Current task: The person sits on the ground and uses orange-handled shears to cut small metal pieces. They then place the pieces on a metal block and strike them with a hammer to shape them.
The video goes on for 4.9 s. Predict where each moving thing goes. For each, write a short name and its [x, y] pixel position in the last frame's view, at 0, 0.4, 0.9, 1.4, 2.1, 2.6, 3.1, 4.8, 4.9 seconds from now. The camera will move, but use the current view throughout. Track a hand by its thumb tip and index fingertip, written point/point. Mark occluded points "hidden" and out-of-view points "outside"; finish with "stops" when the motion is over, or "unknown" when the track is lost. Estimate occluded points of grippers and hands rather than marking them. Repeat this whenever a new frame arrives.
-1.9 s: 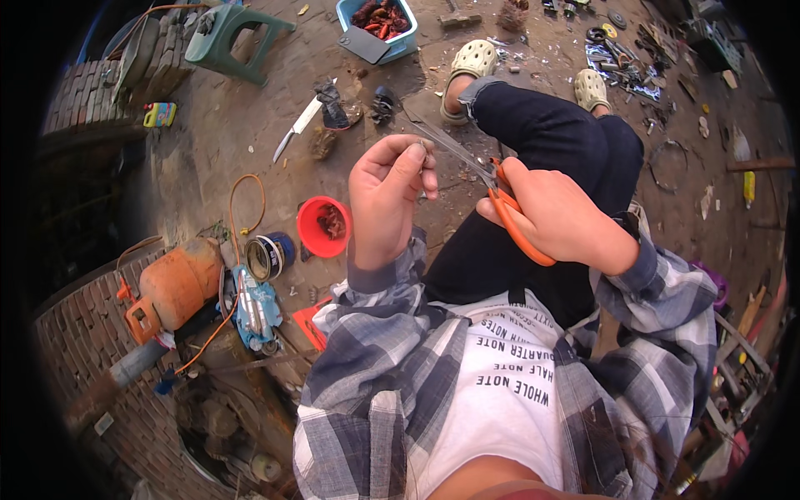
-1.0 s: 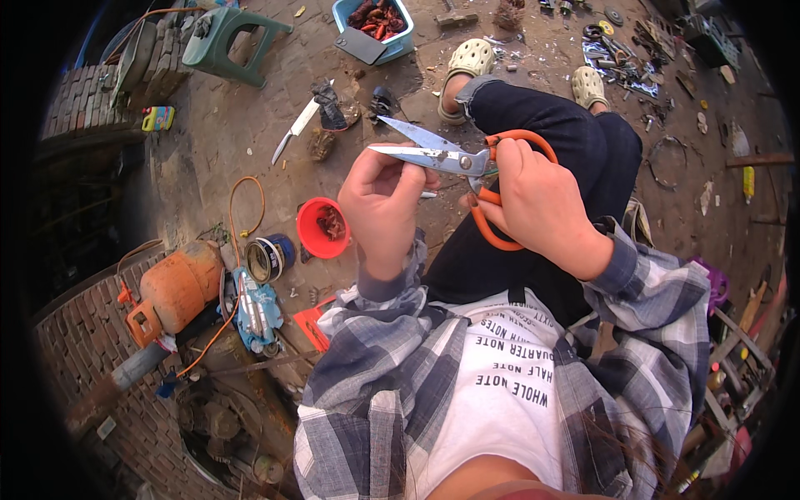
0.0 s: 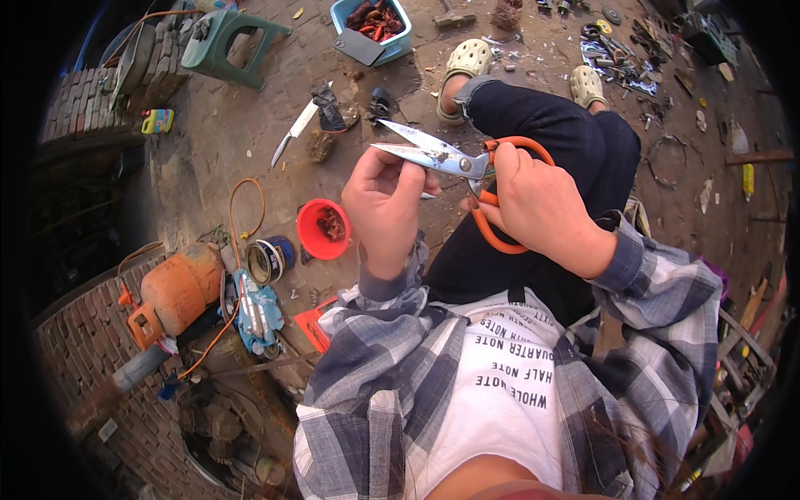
right hand: [476, 207]/[506, 162] [474, 192]/[497, 144] [475, 199]/[498, 153] [473, 204]/[496, 153] [473, 207]/[498, 154] [472, 217]/[502, 165] [470, 201]/[494, 150] [475, 205]/[504, 165] [474, 202]/[499, 161]

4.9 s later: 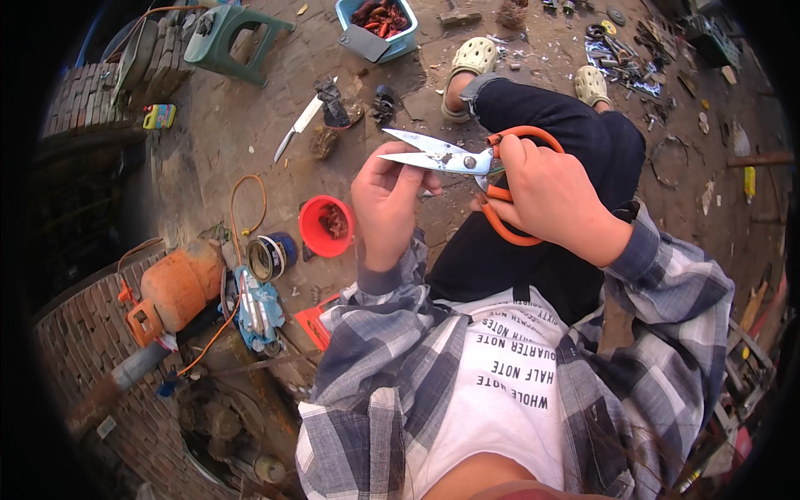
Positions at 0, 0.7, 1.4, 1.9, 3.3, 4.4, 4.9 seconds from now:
orange-handled shears: [482, 164] [483, 167] [481, 164] [483, 171] [490, 166] [485, 134] [467, 100]
small bent metal wire piece: [425, 170] hidden hidden hidden hidden [427, 150] [442, 153]
left hand: [418, 157]/[423, 152] [421, 159]/[431, 153] [420, 170]/[430, 155] [422, 178]/[437, 160] [425, 165]/[429, 147] [415, 154]/[424, 145] [439, 159]/[442, 151]
right hand: [483, 197]/[508, 157] [486, 200]/[511, 158] [493, 195]/[509, 149] [497, 200]/[514, 152] [494, 199]/[513, 148] [473, 168]/[508, 153] [439, 144]/[462, 139]

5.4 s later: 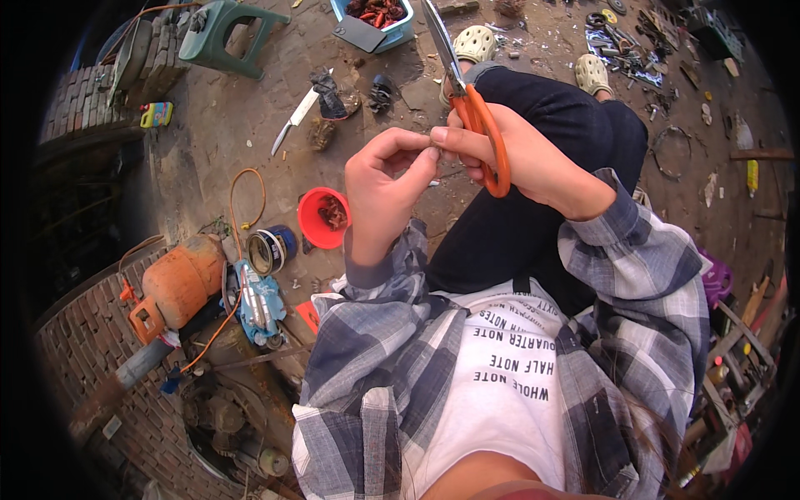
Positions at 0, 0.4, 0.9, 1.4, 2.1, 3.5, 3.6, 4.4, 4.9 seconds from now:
orange-handled shears: [464, 95] [460, 133] [465, 144] [490, 92] [496, 117] [576, 60] [582, 55] [581, 51] [547, 55]
small bent metal wire piece: [438, 146] [437, 152] [437, 160] [437, 169] [420, 156] [560, 72] [573, 63] [549, 79] [502, 94]
left hand: [432, 151]/[434, 145] [408, 142]/[409, 137] [401, 152]/[403, 143] [429, 176]/[431, 175] [411, 160]/[414, 156] [463, 201]/[456, 202] [462, 200]/[457, 204] [451, 145]/[454, 135] [491, 102]/[490, 90]
right hand: [435, 132]/[449, 147] [466, 170]/[480, 120] [475, 178]/[488, 121] [485, 125]/[511, 83] [483, 152]/[514, 115] [565, 71]/[545, 56] [579, 63]/[555, 46] [555, 74]/[556, 65] [513, 91]/[531, 84]

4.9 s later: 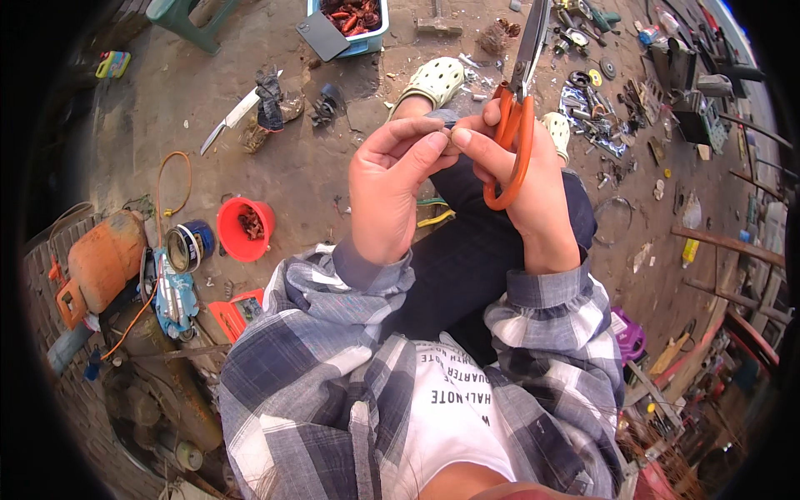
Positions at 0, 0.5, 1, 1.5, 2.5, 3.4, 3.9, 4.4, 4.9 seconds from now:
orange-handled shears: [516, 100] [570, 105] [709, 369] outside [661, 498] [594, 237] [597, 254] [593, 247] [575, 223]
small bent metal wire piece: [450, 131] [430, 136] [378, 175] [362, 181] [361, 197] [475, 258] [471, 250] [470, 242] [445, 221]
left hand: [435, 138]/[437, 122] [419, 133]/[423, 118] [368, 173]/[367, 150] [364, 195]/[349, 167] [359, 202]/[346, 182] [455, 258]/[454, 258] [459, 251]/[456, 199] [454, 244]/[458, 198] [434, 225]/[421, 171]
right hand: [464, 132]/[486, 126] [519, 102]/[520, 109] [730, 447]/[725, 419] outside outside [487, 262]/[530, 232] [488, 261]/[540, 241] [487, 252]/[534, 239] [483, 251]/[513, 223]

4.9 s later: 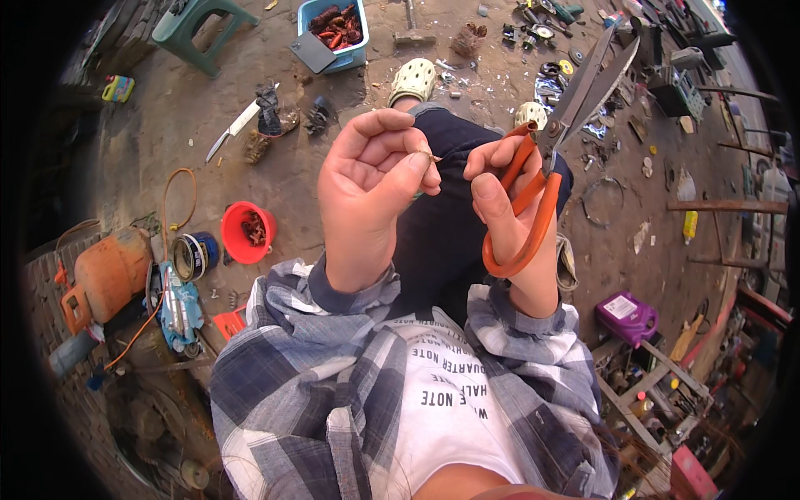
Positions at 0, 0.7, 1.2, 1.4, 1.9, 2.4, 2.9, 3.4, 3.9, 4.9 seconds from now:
orange-handled shears: [548, 150] [438, 174] [437, 172] [434, 171] [430, 172] [414, 192] [470, 143] [494, 112] [518, 117] [433, 165]
small bent metal wire piece: [430, 156] hidden hidden hidden hidden [367, 119] [376, 124] [419, 145] [427, 139] hidden
left hand: [419, 158]/[406, 119] [356, 141]/[342, 101] [356, 145]/[332, 105] [355, 142]/[331, 101] [351, 139]/[325, 103] [354, 127]/[333, 99] [366, 127]/[349, 98] [410, 150]/[397, 117] [418, 150]/[396, 117] [385, 157]/[348, 109]
right hand: [467, 182]/[495, 163] [422, 218]/[463, 167] [424, 216]/[463, 168] [417, 214]/[457, 170] [415, 215]/[450, 175] [397, 222]/[416, 217] [422, 190]/[441, 175] [426, 146]/[451, 125] [440, 137]/[467, 125] [408, 206]/[452, 153]

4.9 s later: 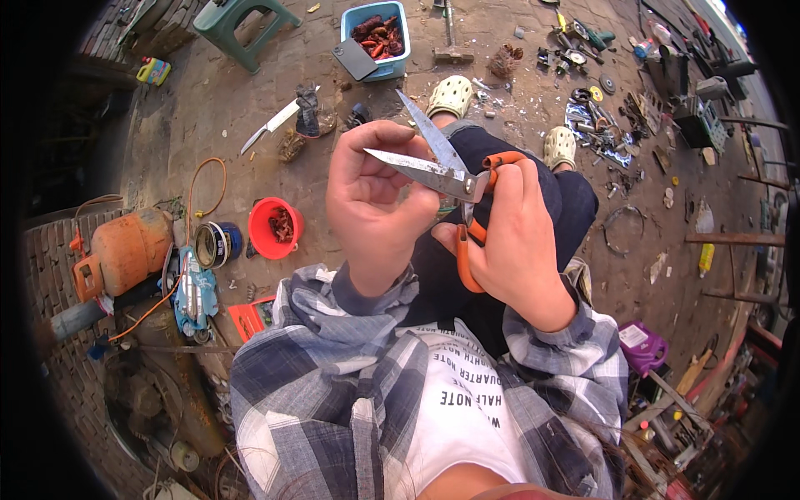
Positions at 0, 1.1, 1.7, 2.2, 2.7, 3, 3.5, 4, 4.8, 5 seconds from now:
orange-handled shears: [472, 191] [511, 171] [561, 158] [572, 185] [613, 153] [626, 115] [578, 72] [549, 59] [528, 169] [521, 161]
small bent metal wire piece: hidden [444, 159] [471, 165] [491, 186] hidden hidden hidden hidden hidden hidden
left hand: [430, 181]/[398, 130] [436, 170]/[405, 125] [451, 177]/[438, 138] [477, 194]/[475, 183] [532, 196]/[519, 140] [560, 160]/[548, 104] [437, 79]/[444, 49] [424, 96]/[429, 85] [478, 129]/[484, 121] [478, 136]/[484, 131]
right hand: [444, 227]/[491, 181] [459, 205]/[472, 184] [485, 165]/[503, 154] [500, 191]/[523, 181] [566, 150]/[577, 133] [602, 106]/[603, 94] [556, 58]/[559, 56] [529, 55]/[534, 57] [516, 162]/[518, 167] [507, 157]/[510, 161]

